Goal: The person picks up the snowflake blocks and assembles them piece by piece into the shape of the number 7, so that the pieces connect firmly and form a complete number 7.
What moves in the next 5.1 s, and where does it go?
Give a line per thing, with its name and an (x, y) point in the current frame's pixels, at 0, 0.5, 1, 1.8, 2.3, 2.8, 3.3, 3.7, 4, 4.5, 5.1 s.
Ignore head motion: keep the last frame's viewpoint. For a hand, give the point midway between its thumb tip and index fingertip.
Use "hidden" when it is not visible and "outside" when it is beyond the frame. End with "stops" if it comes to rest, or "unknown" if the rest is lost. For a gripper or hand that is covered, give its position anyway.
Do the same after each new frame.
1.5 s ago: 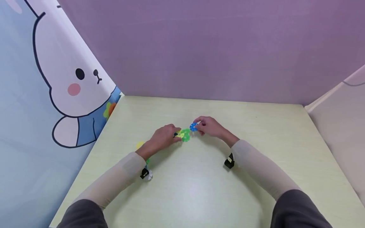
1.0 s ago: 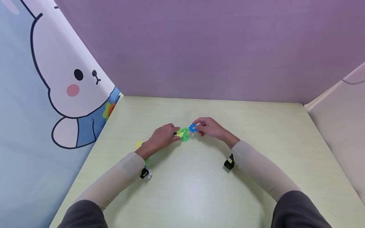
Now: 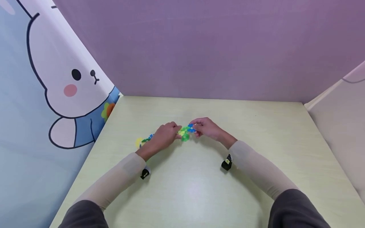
multicolored snowflake block assembly: (180, 133) (178, 131) (172, 128) (168, 127) (168, 128) (168, 129) (169, 129) (169, 130) (170, 130) (172, 131) (175, 131)
green snowflake block: (186, 129) (184, 127) (179, 124) (173, 123) (175, 124) (175, 125) (175, 125) (176, 126) (176, 127) (179, 128) (181, 128)
blue snowflake block: (192, 128) (190, 126) (184, 122) (179, 122) (180, 123) (180, 123) (180, 124) (181, 125) (182, 126) (185, 126) (186, 127)
green snowflake block: (185, 137) (185, 137) (185, 137) (185, 137) (185, 137) (186, 137) (190, 134) (192, 129) (191, 125) stops
left hand: (181, 132) (179, 130) (173, 127) (168, 127) (169, 127) (169, 128) (169, 128) (170, 129) (171, 130) (173, 130) (175, 131)
right hand: (190, 126) (188, 124) (193, 126) (190, 134) (185, 137) (187, 136) (190, 134) (192, 129) (192, 125) stops

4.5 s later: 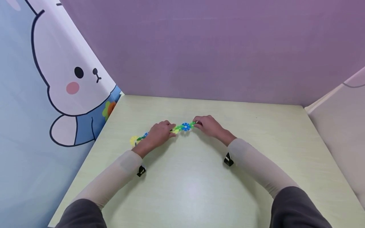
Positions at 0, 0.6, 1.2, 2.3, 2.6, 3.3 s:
multicolored snowflake block assembly: (173, 131) (176, 132) (177, 132) (181, 116) (185, 115) (192, 118)
green snowflake block: (180, 128) (182, 129) (183, 129) (199, 118) (204, 119) (210, 126)
blue snowflake block: (186, 127) (188, 128) (189, 128) (206, 120) (210, 121) (216, 129)
green snowflake block: (193, 124) (194, 125) (195, 126) (213, 121) (217, 122) (222, 131)
left hand: (174, 130) (176, 131) (178, 132) (158, 112) (155, 116) (165, 112)
right hand: (192, 125) (193, 126) (195, 127) (212, 122) (218, 124) (222, 133)

